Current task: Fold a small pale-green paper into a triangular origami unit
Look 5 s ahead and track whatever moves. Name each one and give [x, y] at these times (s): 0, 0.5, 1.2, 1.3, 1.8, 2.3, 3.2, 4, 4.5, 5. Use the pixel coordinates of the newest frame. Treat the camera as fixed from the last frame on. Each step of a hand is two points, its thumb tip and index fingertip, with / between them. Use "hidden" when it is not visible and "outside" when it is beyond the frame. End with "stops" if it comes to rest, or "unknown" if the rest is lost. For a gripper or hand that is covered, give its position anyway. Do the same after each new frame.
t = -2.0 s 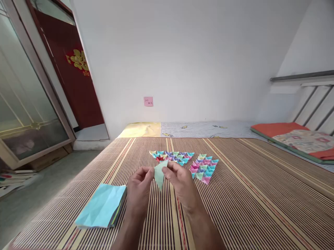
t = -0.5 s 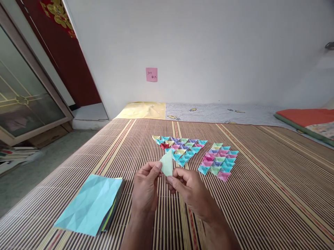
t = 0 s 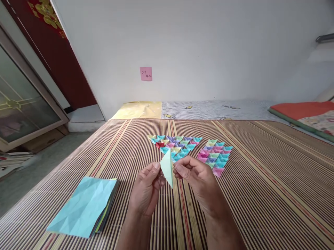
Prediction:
pale-green origami paper: [168, 168] [174, 169] [177, 163] [175, 163] [170, 168] [170, 170] [180, 176] [176, 173] [176, 174] [181, 181]
left hand: [164, 163]/[164, 169] [169, 164]/[169, 169] [179, 171]/[168, 165] [177, 170]/[168, 165] [168, 167]/[167, 163] [165, 170]/[169, 169] [174, 175]/[181, 182] [179, 172]/[183, 174] [180, 172]/[183, 177] [179, 170]/[180, 188]
right hand: [176, 164]/[175, 170] [176, 169]/[172, 164] [176, 162]/[176, 166] [175, 162]/[172, 162] [172, 164]/[168, 159] [183, 160]/[176, 157] [183, 164]/[178, 167] [181, 166]/[173, 165] [181, 165]/[178, 175] [180, 165]/[177, 175]

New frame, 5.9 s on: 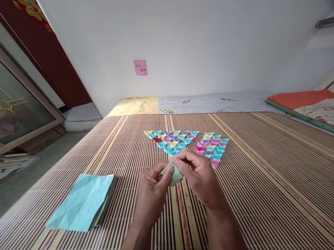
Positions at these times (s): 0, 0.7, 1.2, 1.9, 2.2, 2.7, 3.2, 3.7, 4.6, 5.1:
pale-green origami paper: [174, 174] [176, 175] [162, 164] [166, 164] [166, 166] [165, 168] [166, 176] [167, 179] [171, 176] [170, 179]
left hand: [177, 165]/[181, 174] [172, 176]/[178, 165] [159, 166]/[161, 158] [161, 165]/[164, 162] [163, 165]/[162, 166] [164, 163]/[166, 163] [166, 166]/[169, 172] [167, 166]/[167, 179] [171, 172]/[165, 172] [168, 169]/[165, 173]
right hand: [175, 158]/[173, 168] [172, 157]/[175, 169] [173, 170]/[168, 161] [173, 162]/[175, 172] [172, 162]/[175, 171] [171, 164]/[173, 172] [170, 170]/[175, 177] [171, 172]/[175, 178] [176, 171]/[179, 177] [174, 172]/[179, 179]

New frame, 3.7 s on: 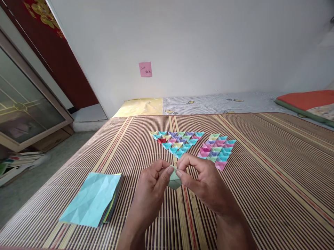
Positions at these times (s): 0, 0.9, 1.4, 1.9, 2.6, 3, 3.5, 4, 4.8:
pale-green origami paper: [174, 178] [178, 176] [177, 178] [178, 180] [176, 175] [178, 175] [175, 172] [179, 175] [176, 165]
left hand: [174, 165]/[174, 179] [178, 171]/[172, 172] [175, 169]/[172, 172] [177, 169]/[176, 163] [170, 166]/[169, 167] [174, 167]/[173, 167] [175, 167]/[173, 169] [176, 168]/[175, 167] [168, 163]/[166, 164]
right hand: [178, 172]/[182, 178] [183, 171]/[187, 177] [181, 172]/[186, 179] [182, 174]/[187, 180] [180, 168]/[183, 177] [178, 164]/[180, 172] [175, 164]/[177, 172] [178, 159]/[184, 175] [173, 164]/[180, 175]

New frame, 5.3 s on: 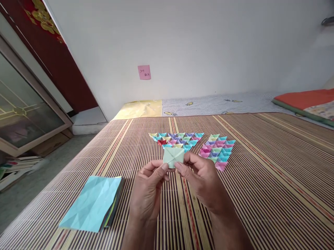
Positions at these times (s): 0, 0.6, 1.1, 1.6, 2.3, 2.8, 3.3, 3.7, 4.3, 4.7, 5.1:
pale-green origami paper: [173, 157] [172, 156] [171, 165] [164, 157] [165, 160] [162, 163] [163, 164] [169, 175] [166, 171] [168, 173] [170, 174]
left hand: [172, 164]/[169, 166] [171, 163]/[167, 166] [163, 163]/[165, 163] [161, 164]/[162, 161] [164, 163]/[164, 164] [162, 163]/[159, 165] [164, 163]/[159, 167] [172, 170]/[170, 167] [161, 163]/[161, 165] [165, 164]/[166, 166] [168, 165]/[167, 166]
right hand: [175, 163]/[177, 170] [173, 164]/[172, 166] [174, 164]/[168, 167] [171, 161]/[169, 165] [171, 161]/[171, 169] [170, 162]/[171, 171] [170, 163]/[171, 172] [172, 170]/[178, 180] [172, 167]/[172, 172] [176, 163]/[177, 175] [172, 165]/[176, 178]

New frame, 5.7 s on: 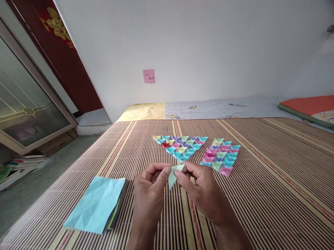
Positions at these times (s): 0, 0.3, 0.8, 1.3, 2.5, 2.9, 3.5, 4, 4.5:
pale-green origami paper: [173, 176] [175, 178] [175, 167] [175, 169] [176, 180] [178, 177] [169, 168] [169, 167] [173, 171]
left hand: [170, 167]/[170, 168] [175, 169]/[173, 169] [180, 169]/[177, 180] [179, 169]/[179, 175] [172, 166]/[174, 184] [182, 172]/[178, 184] [172, 167]/[170, 173] [170, 165]/[168, 174] [172, 166]/[173, 173]
right hand: [175, 172]/[185, 186] [174, 172]/[179, 183] [179, 164]/[182, 177] [179, 162]/[181, 173] [177, 167]/[183, 187] [179, 165]/[188, 183] [176, 168]/[181, 187] [178, 169]/[178, 181] [179, 170]/[178, 172]

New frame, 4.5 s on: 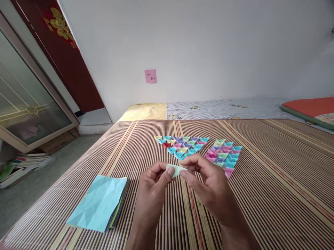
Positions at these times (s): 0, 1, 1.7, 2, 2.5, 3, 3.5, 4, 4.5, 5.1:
pale-green origami paper: [176, 170] [175, 170] [176, 173] [177, 172] [177, 175] [180, 172] [181, 168] [171, 163] [187, 169] [184, 169]
left hand: [175, 166]/[176, 172] [180, 169]/[178, 174] [176, 168]/[174, 175] [178, 167]/[178, 173] [174, 164]/[172, 173] [175, 164]/[173, 168] [183, 166]/[183, 162] [180, 168]/[172, 158] [193, 178]/[183, 156] [192, 173]/[191, 176]
right hand: [182, 169]/[181, 171] [185, 169]/[183, 173] [184, 168]/[183, 179] [181, 167]/[182, 176] [183, 165]/[183, 177] [181, 170]/[175, 168] [187, 164]/[177, 164] [182, 169]/[170, 166] [188, 159]/[188, 167] [188, 159]/[187, 166]

